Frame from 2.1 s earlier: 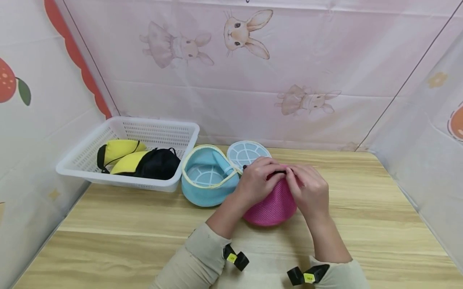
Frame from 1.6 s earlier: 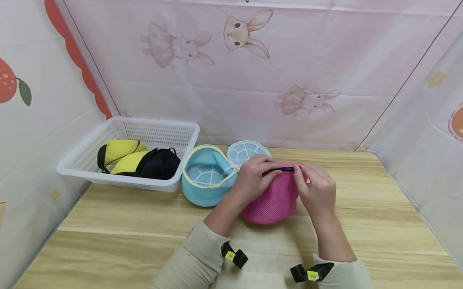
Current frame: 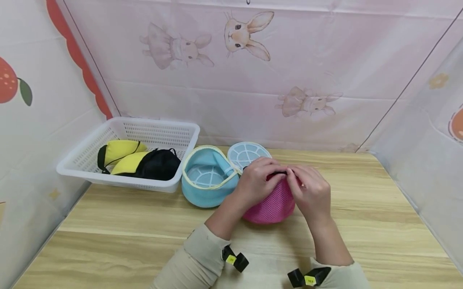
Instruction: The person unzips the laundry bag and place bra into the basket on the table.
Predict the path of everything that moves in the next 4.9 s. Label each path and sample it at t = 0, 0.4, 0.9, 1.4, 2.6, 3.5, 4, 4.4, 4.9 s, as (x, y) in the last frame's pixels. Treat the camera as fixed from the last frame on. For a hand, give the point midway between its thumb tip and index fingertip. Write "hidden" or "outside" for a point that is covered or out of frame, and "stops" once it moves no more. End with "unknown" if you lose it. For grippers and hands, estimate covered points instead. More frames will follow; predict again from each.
left hand: (283, 171) (279, 171) (273, 167) (270, 164) (283, 173) (274, 167) (277, 170) (282, 174) (280, 173)
right hand: (286, 169) (294, 168) (298, 167) (299, 166) (289, 169) (298, 166) (291, 168) (284, 171) (293, 168)

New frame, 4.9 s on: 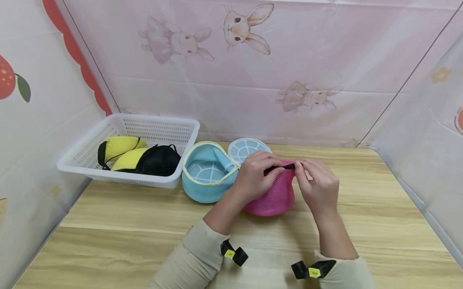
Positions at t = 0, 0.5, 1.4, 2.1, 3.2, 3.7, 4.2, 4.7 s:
pink mesh laundry bag: (272, 195) (272, 194) (274, 192) (275, 195) (279, 198) stops
left hand: (281, 167) (282, 169) (263, 177) (275, 172) (273, 185) (277, 191) (280, 187) (284, 188)
right hand: (294, 162) (297, 161) (301, 164) (297, 168) (319, 158) (296, 164) (304, 163) (308, 161)

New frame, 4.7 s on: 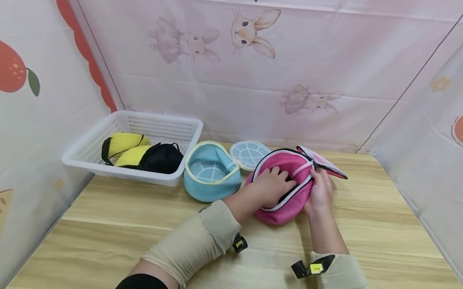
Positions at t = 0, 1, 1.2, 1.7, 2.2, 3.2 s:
black bra: (287, 189) (286, 191) (285, 192) (283, 177) (276, 150) (161, 133)
left hand: (285, 190) (282, 200) (285, 192) (282, 173) (270, 138) (155, 110)

